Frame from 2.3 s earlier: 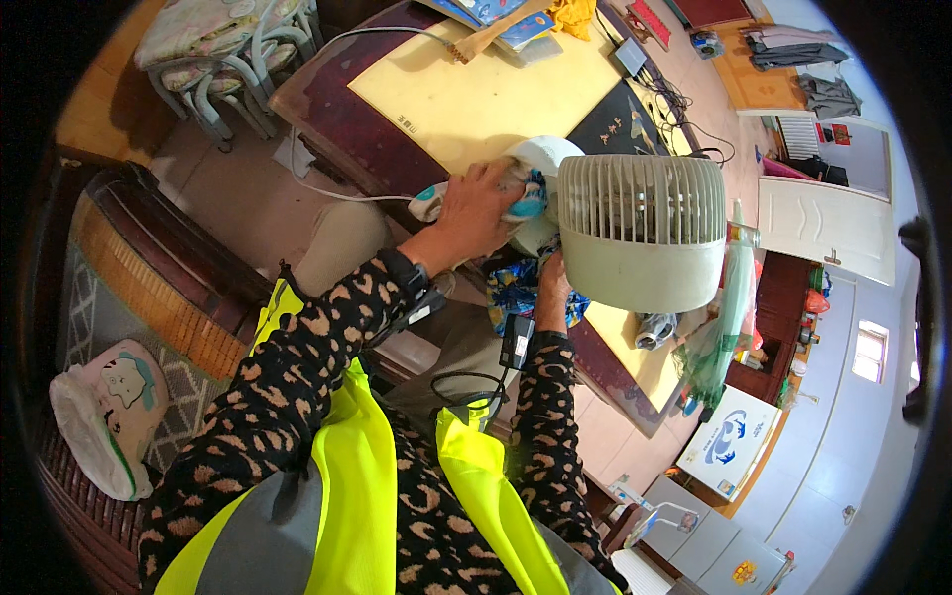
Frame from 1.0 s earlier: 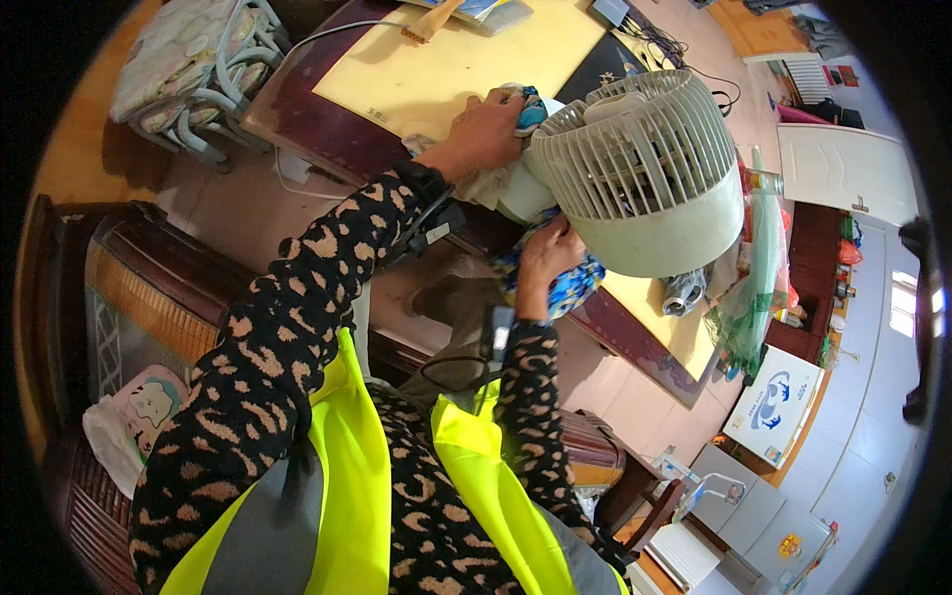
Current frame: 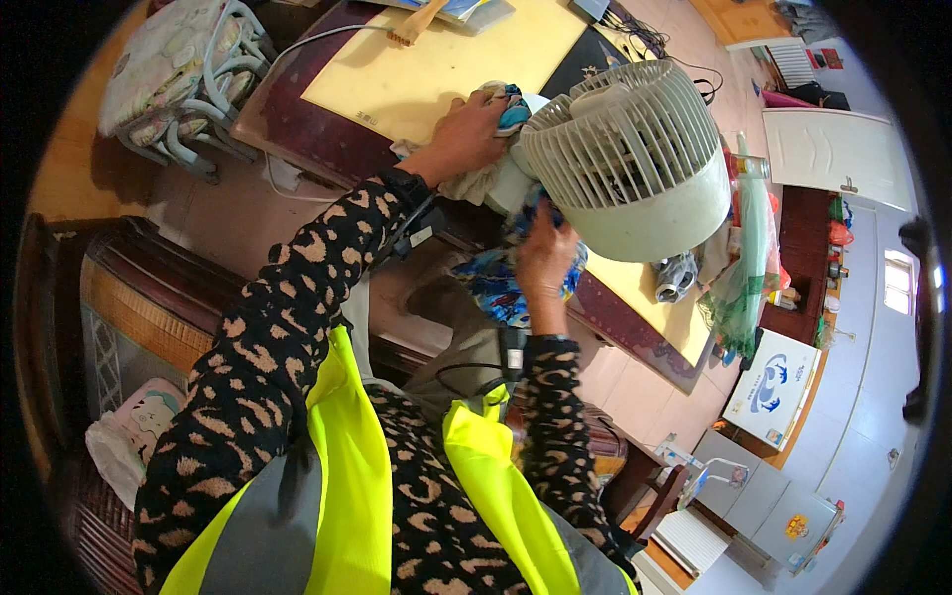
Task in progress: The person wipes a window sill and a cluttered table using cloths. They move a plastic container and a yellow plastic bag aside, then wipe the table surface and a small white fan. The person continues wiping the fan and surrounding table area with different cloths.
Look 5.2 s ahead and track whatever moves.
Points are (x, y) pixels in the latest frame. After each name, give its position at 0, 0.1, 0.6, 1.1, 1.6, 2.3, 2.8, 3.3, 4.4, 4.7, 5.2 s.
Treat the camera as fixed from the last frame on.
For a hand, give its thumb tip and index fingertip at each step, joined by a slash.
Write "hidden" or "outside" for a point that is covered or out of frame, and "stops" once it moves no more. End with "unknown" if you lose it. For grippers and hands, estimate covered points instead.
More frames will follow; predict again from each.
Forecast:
small white desk fan: (613, 161) (613, 158) (602, 171) (597, 155) (592, 176) (600, 170) (596, 153) (610, 184) (582, 132) (584, 111) (543, 135)
white cloth with teal print: (506, 116) (502, 117) (486, 134) (487, 115) (474, 153) (492, 125) (418, 223) (498, 141) (416, 187) (457, 175) (390, 150)
blue patterned cloth: (509, 274) (525, 284) (556, 268) (531, 266) (516, 278) (531, 275) (524, 270) (558, 286) (555, 258) (571, 261) (572, 243)
left hand: (507, 139)/(509, 97) (501, 141)/(506, 98) (489, 144)/(501, 108) (495, 144)/(492, 109) (487, 184)/(473, 139) (497, 157)/(487, 123) (491, 211)/(490, 163) (494, 175)/(500, 132) (481, 180)/(487, 135) (502, 130)/(506, 95) (479, 140)/(480, 115)
right hand: (542, 222)/(549, 197) (570, 230)/(575, 215) (587, 236)/(590, 229) (557, 199)/(563, 193) (540, 215)/(549, 211) (547, 206)/(559, 209) (551, 197)/(566, 197) (589, 223)/(597, 218) (571, 176)/(581, 170) (551, 197)/(563, 187) (567, 148)/(564, 133)

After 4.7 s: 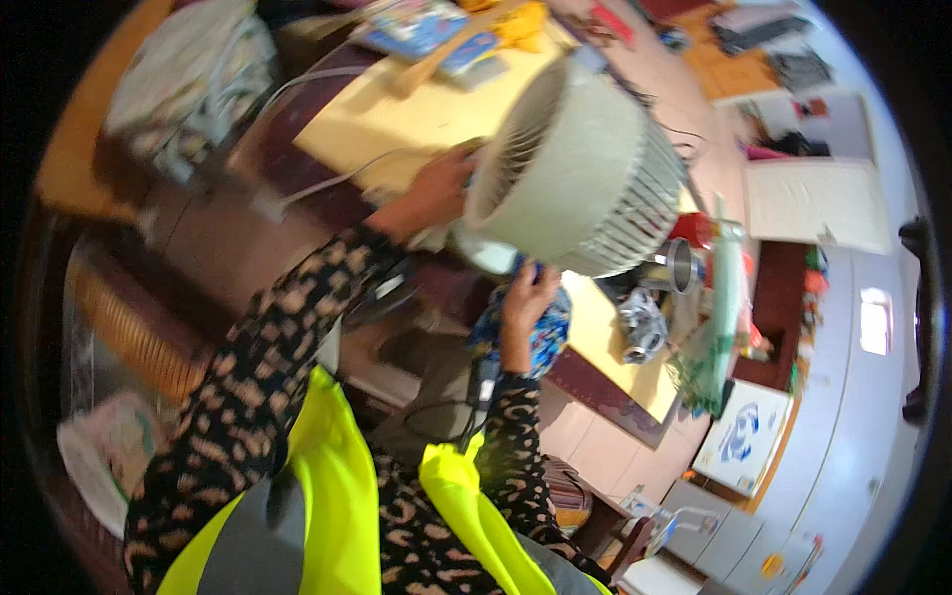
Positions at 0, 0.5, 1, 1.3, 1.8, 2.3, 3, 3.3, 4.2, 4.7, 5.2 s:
small white desk fan: (565, 178) (524, 199) (507, 164) (514, 157) (509, 155) (525, 149) (512, 144) (494, 143) (503, 149) (529, 149) (536, 156)
white cloth with teal print: (437, 235) (376, 204) (401, 211) (415, 215) (400, 247) (446, 255) (427, 230) (410, 256) (380, 204) (429, 229) (418, 190)
blue patterned cloth: (541, 324) (544, 305) (544, 302) (546, 302) (544, 305) (547, 298) (517, 310) (545, 287) (537, 300) stops
left hand: (484, 194)/(492, 159) (462, 201)/(465, 175) (449, 178)/(465, 151) (420, 231)/(427, 193) (440, 209)/(451, 180) (432, 271)/(448, 246) (435, 233)/(441, 196) (427, 238)/(436, 199) (440, 164)/(449, 143) (435, 251)/(431, 221) (428, 201)/(431, 164)
right hand: (526, 261)/(539, 251) (546, 212)/(545, 196) (520, 231)/(530, 217) (522, 224)/(533, 213) (523, 226)/(536, 213) (526, 223)/(537, 214) (452, 268)/(465, 248) (518, 226)/(530, 203) (513, 225)/(524, 211) (520, 223)/(523, 213) (518, 230)/(520, 219)

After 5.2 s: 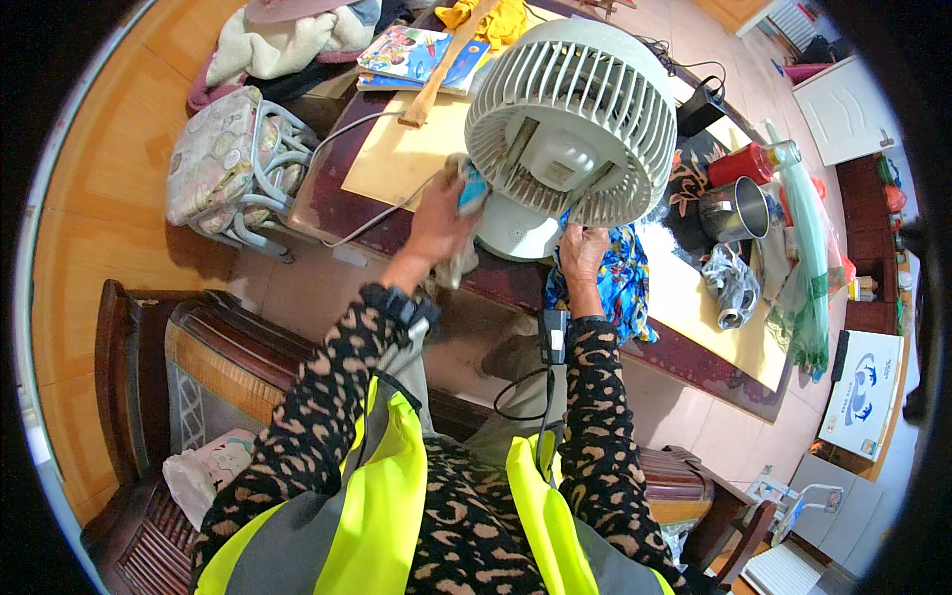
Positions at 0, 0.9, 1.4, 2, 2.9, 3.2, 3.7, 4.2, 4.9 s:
small white desk fan: (565, 137) (558, 133) (553, 128) (566, 134) (576, 125) (578, 113) (596, 123) (575, 128) (526, 125)
white cloth with teal print: (467, 202) (456, 227) (493, 236) (478, 225) (490, 214) (488, 231) (479, 176) (501, 235) (452, 202)
left hand: (478, 210)/(471, 176) (481, 192)/(474, 161) (507, 255)/(497, 229) (487, 237)/(481, 205) (499, 225)/(494, 200) (485, 236)/(485, 205) (525, 144)/(531, 131) (507, 191)/(504, 160) (485, 163)/(486, 138)
right hand: (575, 214)/(575, 203) (574, 213)/(574, 203) (571, 207)/(575, 193) (576, 212)/(579, 200) (569, 213)/(579, 198) (566, 226)/(581, 199) (582, 221)/(602, 206) (583, 223)/(591, 207) (545, 259)/(552, 229)

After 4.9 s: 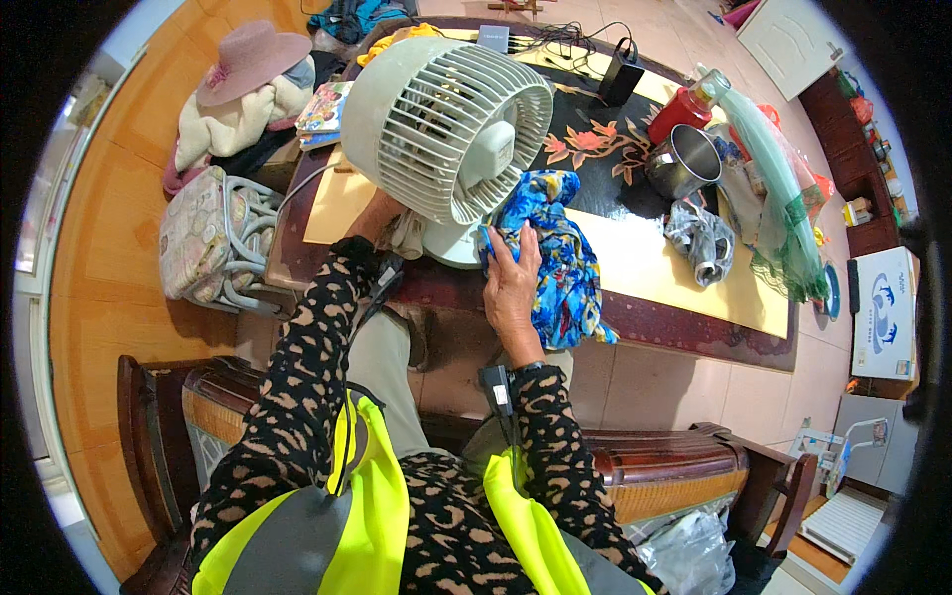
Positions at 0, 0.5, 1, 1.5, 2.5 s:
small white desk fan: (446, 143) (443, 153) (434, 161) (437, 168) (455, 155)
white cloth with teal print: (405, 232) (428, 265) (313, 134) (388, 124) (393, 122)
blue patterned cloth: (559, 262) (567, 252) (587, 189) (481, 78) (518, 136)
left hand: (425, 188)/(422, 165) (418, 231)/(416, 222) (303, 101)/(319, 84) (412, 84)/(401, 66) (407, 95)/(402, 80)
right hand: (495, 262)/(492, 232) (519, 226)/(516, 205) (631, 164)/(616, 133) (470, 120)/(455, 85) (510, 144)/(523, 103)

